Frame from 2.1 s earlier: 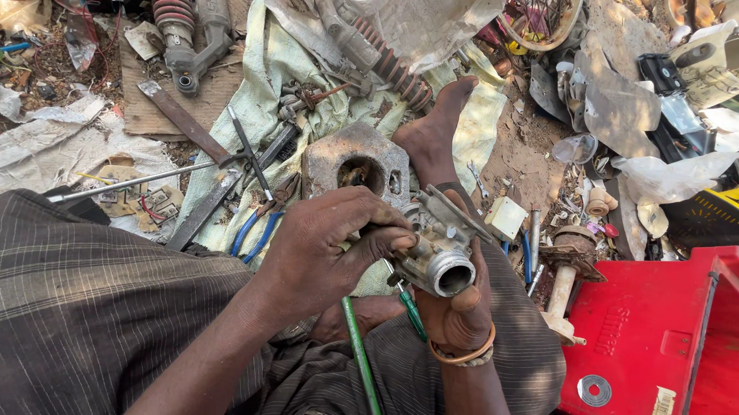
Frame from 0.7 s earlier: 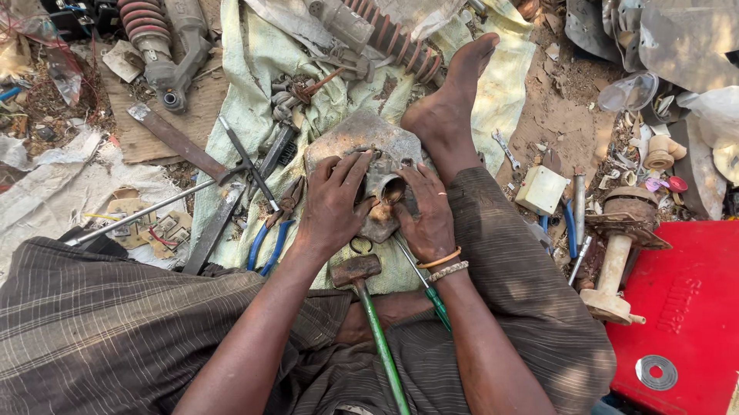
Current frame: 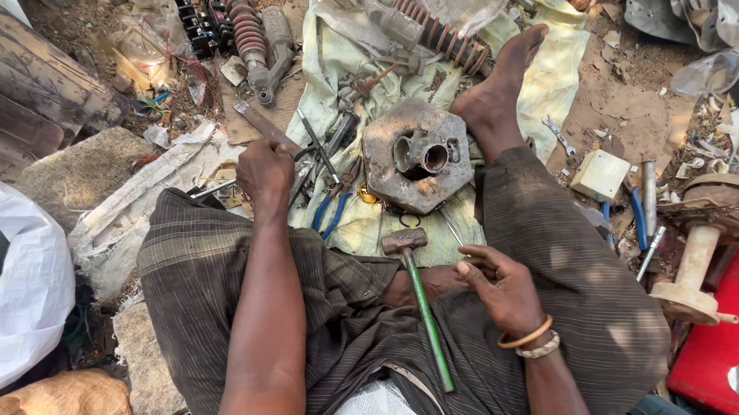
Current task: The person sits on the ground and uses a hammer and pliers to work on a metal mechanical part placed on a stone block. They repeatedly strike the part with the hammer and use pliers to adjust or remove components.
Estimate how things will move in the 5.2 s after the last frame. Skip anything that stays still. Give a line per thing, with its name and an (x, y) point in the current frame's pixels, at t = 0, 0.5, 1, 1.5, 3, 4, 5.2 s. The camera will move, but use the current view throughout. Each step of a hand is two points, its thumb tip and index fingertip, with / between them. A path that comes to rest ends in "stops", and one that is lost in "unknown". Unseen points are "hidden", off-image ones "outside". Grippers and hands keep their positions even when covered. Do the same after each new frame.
green-handled hammer: (421, 300) (421, 300) (421, 300) (421, 300) (684, 369) (596, 296) (515, 265)
flat steel chisel: (300, 182) (310, 170) (560, 210) (541, 169) (486, 177) (482, 112) (448, 159)
left hand: (289, 157)/(289, 163) (279, 180)/(273, 174) (444, 216)/(435, 192) (490, 213)/(494, 194) (473, 190)/(481, 183) (443, 107)/(442, 128) (467, 173)/(460, 174)
right hand: (461, 269)/(464, 249) (430, 251)/(437, 235) (457, 238)/(466, 211) (498, 228)/(548, 195) (592, 323)/(639, 310) (566, 292)/(583, 265) (519, 263)/(512, 250)

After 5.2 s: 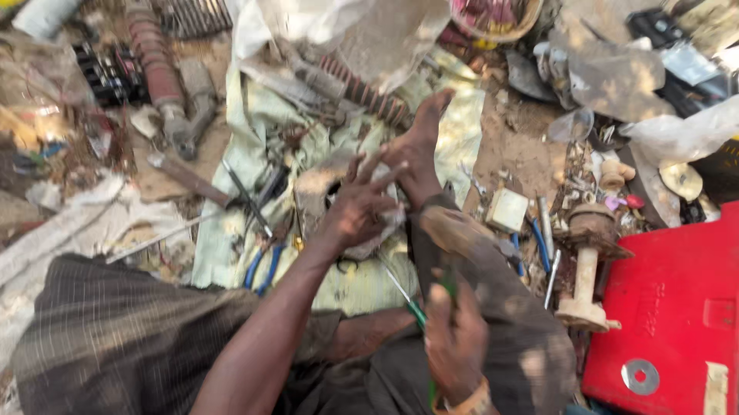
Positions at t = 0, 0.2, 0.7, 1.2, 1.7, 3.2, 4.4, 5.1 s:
grey metal carburetor body: (342, 193) (342, 193) (342, 193) (342, 193) (342, 193) (342, 193) (273, 280) (357, 192)
green-handled hammer: (446, 302) (581, 367) (455, 291) (429, 255) (505, 293) (439, 286) (357, 348) (360, 337)
flat steel chisel: (379, 210) (379, 212) (389, 215) (386, 201) (378, 213) (295, 201) (250, 233) (328, 236)
left hand: (397, 216)/(391, 217) (398, 222)/(398, 216) (395, 226)/(395, 223) (389, 219)/(390, 211) (390, 220)/(394, 210) (285, 166)/(293, 178) (227, 215)/(248, 228) (327, 234)/(311, 219)
right hand: (449, 300)/(442, 287) (513, 316)/(493, 300) (470, 297)/(473, 295) (432, 280)/(438, 279) (477, 302)/(484, 292) (439, 261)/(424, 280) (327, 308)/(336, 322) (338, 311)/(343, 321)

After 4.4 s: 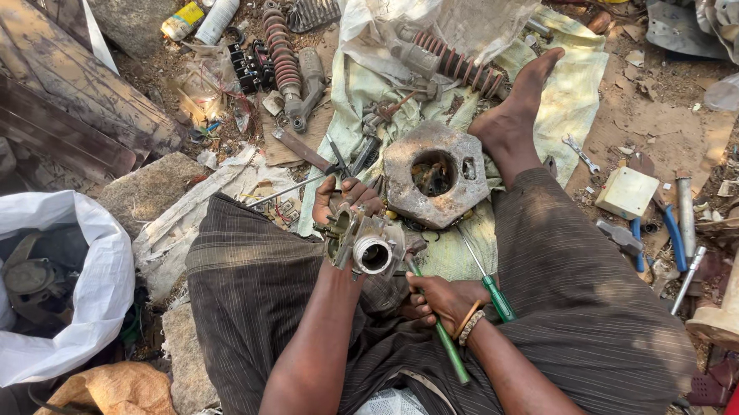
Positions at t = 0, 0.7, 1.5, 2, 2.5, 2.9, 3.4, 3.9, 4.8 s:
grey metal carburetor body: (361, 244) (445, 171) (445, 171) (445, 171) (439, 186) (444, 170) (445, 164) stops
green-handled hammer: (433, 314) (435, 304) (453, 232) (438, 316) (425, 309) (427, 309) (429, 309) (426, 305) (431, 297)
flat steel chisel: (339, 190) (407, 201) (389, 199) (342, 224) (335, 204) (335, 204) (335, 204) (343, 200) (341, 155)
left hand: (325, 180)/(340, 191) (409, 203)/(396, 190) (392, 221)/(393, 224) (358, 215)/(349, 199) (445, 214)/(430, 166) (434, 193)/(443, 144) (378, 158)/(373, 146) (342, 204)/(340, 202) (333, 153)/(326, 159)
right hand: (409, 277)/(417, 291) (420, 281)/(424, 291) (447, 230)/(454, 238) (432, 291)/(426, 303) (407, 287)/(410, 296) (410, 288)/(411, 296) (412, 284)/(413, 293) (408, 282)/(410, 291) (414, 275)/(411, 281)

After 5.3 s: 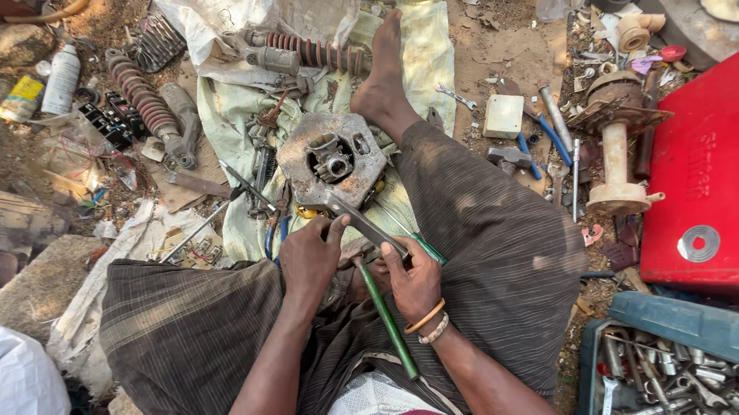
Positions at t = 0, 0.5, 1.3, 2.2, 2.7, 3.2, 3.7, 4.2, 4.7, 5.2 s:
grey metal carburetor body: (330, 158) (330, 158) (330, 158) (368, 200) (352, 223) (413, 225) (402, 208) (408, 211) (426, 213) (415, 208)
green-handled hammer: (381, 305) (381, 305) (420, 299) (450, 273) (381, 327) stops
flat steel chisel: (365, 226) (371, 208) (368, 203) (322, 176) (294, 200) (358, 203) (354, 184) (368, 183) (384, 166) (362, 174)
left hand: (351, 226)/(343, 223) (379, 209)/(391, 195) (385, 200)/(389, 183) (354, 177)/(343, 171) (328, 190)/(316, 184) (219, 164)/(216, 162) (263, 173)/(250, 166) (251, 179)/(243, 177) (257, 180)/(249, 177) (321, 179)/(322, 188)
right hand: (380, 246)/(382, 240) (384, 278)/(390, 269) (421, 306)/(429, 286) (447, 281)/(449, 260) (373, 269)/(411, 213) (390, 238)/(419, 205) (392, 233)/(415, 203) (395, 231)/(422, 193) (398, 226)/(426, 190) (398, 231)/(424, 197)

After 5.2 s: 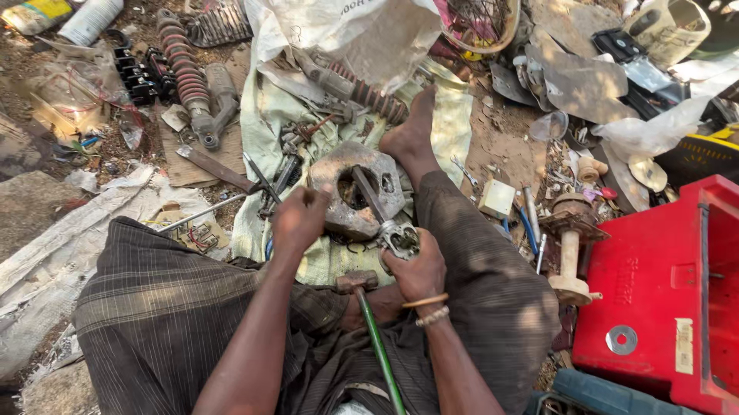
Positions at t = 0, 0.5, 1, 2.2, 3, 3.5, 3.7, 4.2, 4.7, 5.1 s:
grey metal carburetor body: (400, 240) (415, 258) (439, 291) (395, 196) (417, 235) (436, 175) (417, 188) (421, 193) (425, 193) (404, 197)
flat steel chisel: (369, 196) (253, 152) (261, 210) stops
left hand: (329, 189)/(318, 198) (280, 180)/(270, 186) (396, 270)/(402, 220) (271, 177)/(269, 177) (422, 274)/(386, 206) (355, 212)/(319, 167) (303, 188)/(267, 158) (283, 187)/(255, 159) (280, 186)/(257, 163) (318, 201)/(309, 187)
right hand: (382, 256)/(410, 232) (408, 284)/(424, 237) (430, 324)/(455, 254) (387, 214)/(415, 176) (420, 261)/(430, 200) (406, 197)/(445, 167) (395, 196)/(435, 167) (394, 200)/(425, 178) (392, 201)/(428, 180) (427, 205)/(404, 195)

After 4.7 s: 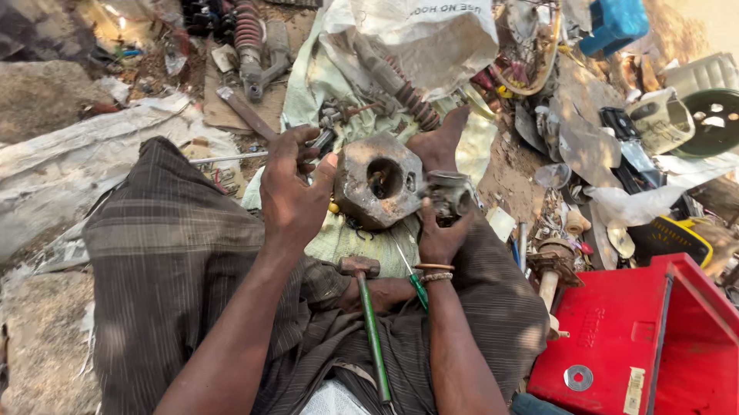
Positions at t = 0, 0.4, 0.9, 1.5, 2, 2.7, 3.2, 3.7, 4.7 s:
grey metal carburetor body: (446, 197) (434, 195) (449, 218) (472, 224) (427, 195) (409, 205) (424, 196) (433, 191) (398, 218)
left hand: (334, 151)/(316, 122) (363, 175)/(355, 160) (432, 233)/(426, 199) (437, 237)/(439, 198) (325, 144)/(314, 119) (417, 244)/(406, 166) (380, 184)/(358, 140) (330, 162)/(313, 134) (380, 194)/(382, 186)
right hand: (415, 196)/(451, 185) (458, 207)/(434, 193) (480, 231)/(445, 214) (486, 247)/(475, 217) (418, 201)/(462, 182) (458, 215)/(421, 191) (409, 197)/(458, 180) (408, 203)/(458, 187) (380, 235)/(429, 202)

